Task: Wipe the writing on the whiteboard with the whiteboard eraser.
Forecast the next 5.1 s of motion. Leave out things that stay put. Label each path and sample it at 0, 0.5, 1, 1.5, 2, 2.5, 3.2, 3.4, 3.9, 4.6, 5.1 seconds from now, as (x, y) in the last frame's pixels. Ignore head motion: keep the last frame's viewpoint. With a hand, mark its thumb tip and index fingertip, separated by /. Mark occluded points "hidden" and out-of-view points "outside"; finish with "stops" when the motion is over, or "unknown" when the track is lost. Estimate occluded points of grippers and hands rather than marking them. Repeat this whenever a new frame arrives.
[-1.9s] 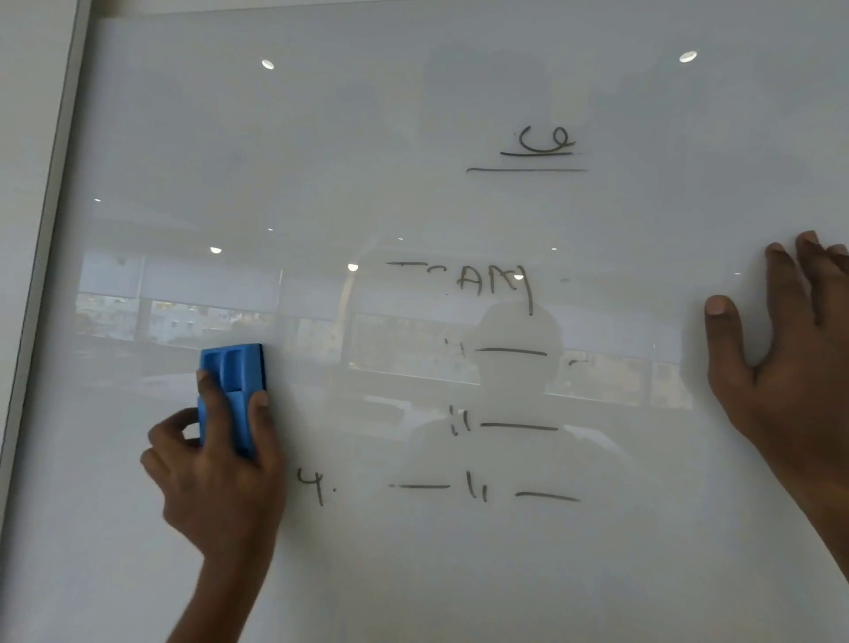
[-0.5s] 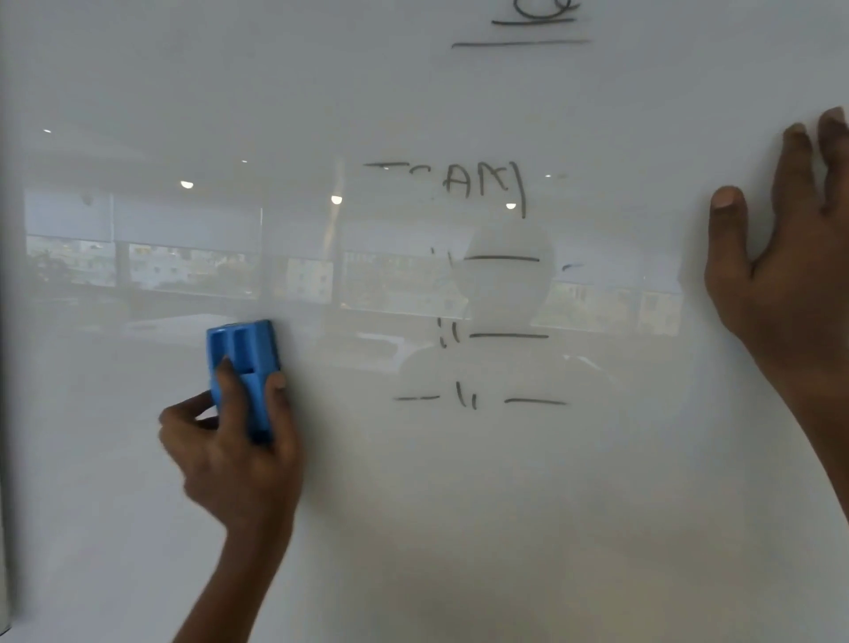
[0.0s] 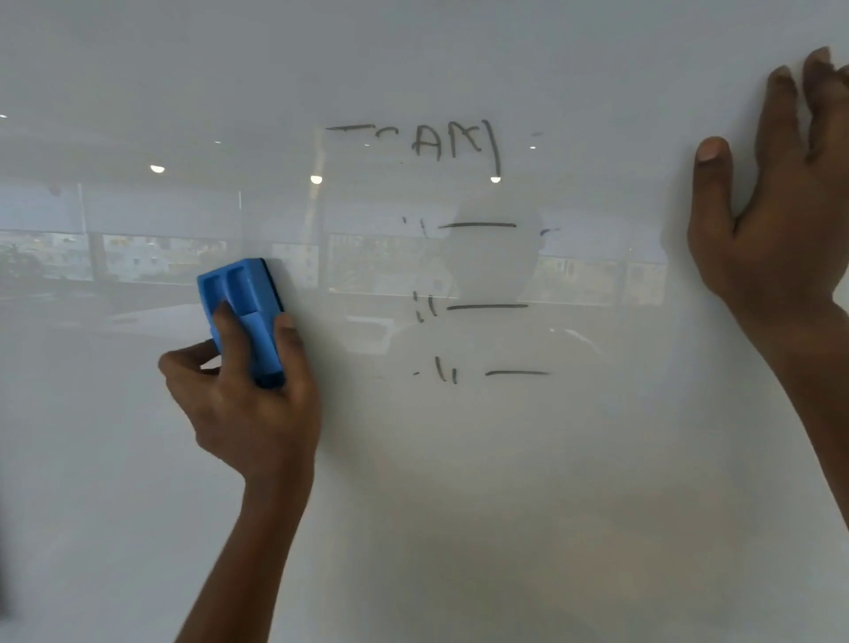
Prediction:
blue whiteboard eraser: (247, 322) (328, 327) (512, 360) (572, 417) (553, 377) (460, 284) (368, 160) (567, 192) (455, 137) (285, 90) (171, 88)
left hand: (288, 328)/(238, 313) (353, 337)/(307, 303) (496, 362)/(473, 314) (564, 434)/(563, 382) (539, 397)/(547, 348) (465, 305)/(441, 255) (426, 182)/(369, 146) (552, 220)/(518, 155) (490, 172)/(437, 122) (347, 115)/(284, 74) (177, 48)/(105, 52)
right hand: (732, 143)/(800, 75) (741, 140)/(807, 77) (743, 137)/(807, 72) (735, 138)/(801, 73) (739, 138)/(803, 73) (741, 137)/(803, 75) (747, 140)/(800, 76) (762, 142)/(804, 78) stops

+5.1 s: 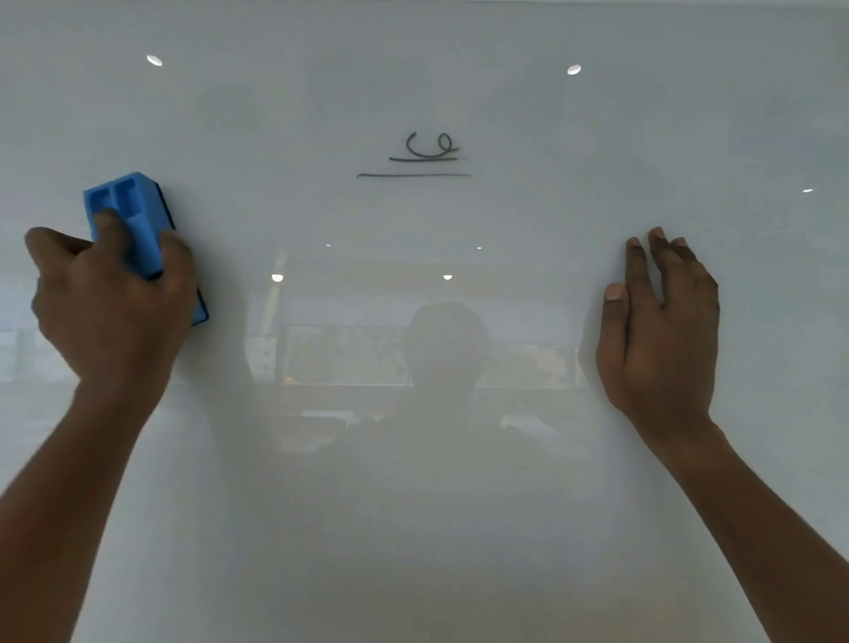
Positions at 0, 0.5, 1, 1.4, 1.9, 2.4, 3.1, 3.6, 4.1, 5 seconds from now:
blue whiteboard eraser: (141, 241) (433, 139) (251, 155) (555, 180) (238, 156) (561, 191) (458, 119) (518, 126) (704, 185) (290, 188)
left hand: (152, 216)/(82, 213) (464, 164)/(424, 116) (266, 153)/(212, 135) (547, 225)/(518, 179) (263, 143)/(224, 151) (578, 220)/(537, 156) (504, 133)/(452, 97) (538, 140)/(493, 86) (705, 202)/(695, 138) (327, 186)/(276, 157)
right hand: (633, 288)/(650, 246) (631, 290)/(649, 247) (627, 290)/(647, 247) (630, 292)/(649, 245) (628, 289)/(647, 244) (633, 289)/(648, 241) (625, 291)/(646, 242) (641, 292)/(671, 243) (656, 290)/(754, 264) (665, 295)/(710, 260)

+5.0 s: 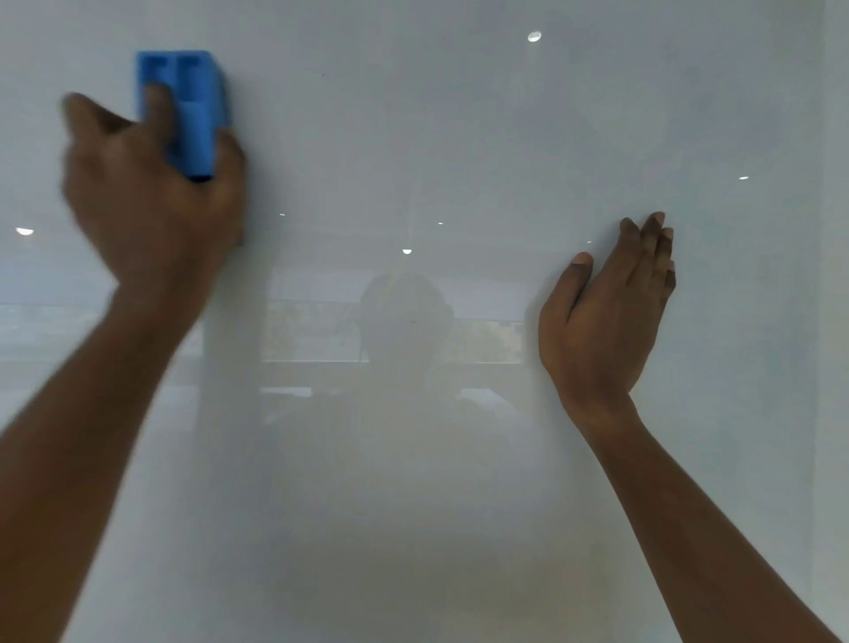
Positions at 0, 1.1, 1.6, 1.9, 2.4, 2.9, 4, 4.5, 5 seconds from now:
blue whiteboard eraser: (186, 122) (428, 280) (144, 186) (257, 186) (448, 187) (392, 283) (569, 330) (279, 451) (658, 471)
left hand: (230, 122)/(169, 84) (448, 308)/(411, 262) (179, 193)/(121, 151) unknown
right hand: (598, 259)/(642, 225) (603, 265)/(642, 229) (567, 260)/(585, 210) unknown

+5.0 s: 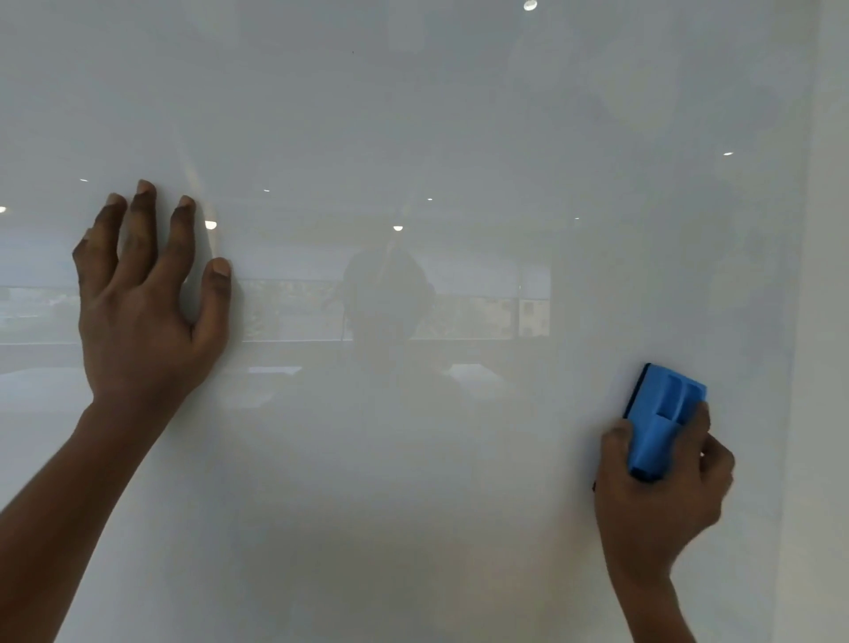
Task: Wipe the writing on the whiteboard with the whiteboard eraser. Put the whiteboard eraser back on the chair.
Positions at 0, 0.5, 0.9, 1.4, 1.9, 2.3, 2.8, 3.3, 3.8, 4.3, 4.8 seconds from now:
blue whiteboard eraser: (658, 422) (286, 486) (683, 383) (295, 298) (697, 229) (285, 266) (440, 313) (566, 397) (810, 455) outside outside
left hand: (206, 261)/(170, 205) (207, 265)/(173, 206) (209, 264)/(181, 208) (209, 266)/(174, 209) (209, 266)/(178, 208) (204, 268)/(177, 203) (244, 267)/(220, 221) (532, 421)/(545, 337) (749, 468)/(711, 365) outside outside
right hand: (628, 424)/(700, 408) (294, 505)/(323, 435) (650, 381)/(720, 368) (294, 326)/(315, 255) (664, 236)/(731, 224) (293, 306)/(315, 234) (433, 343)/(465, 271) (566, 437)/(582, 353) outside outside outside

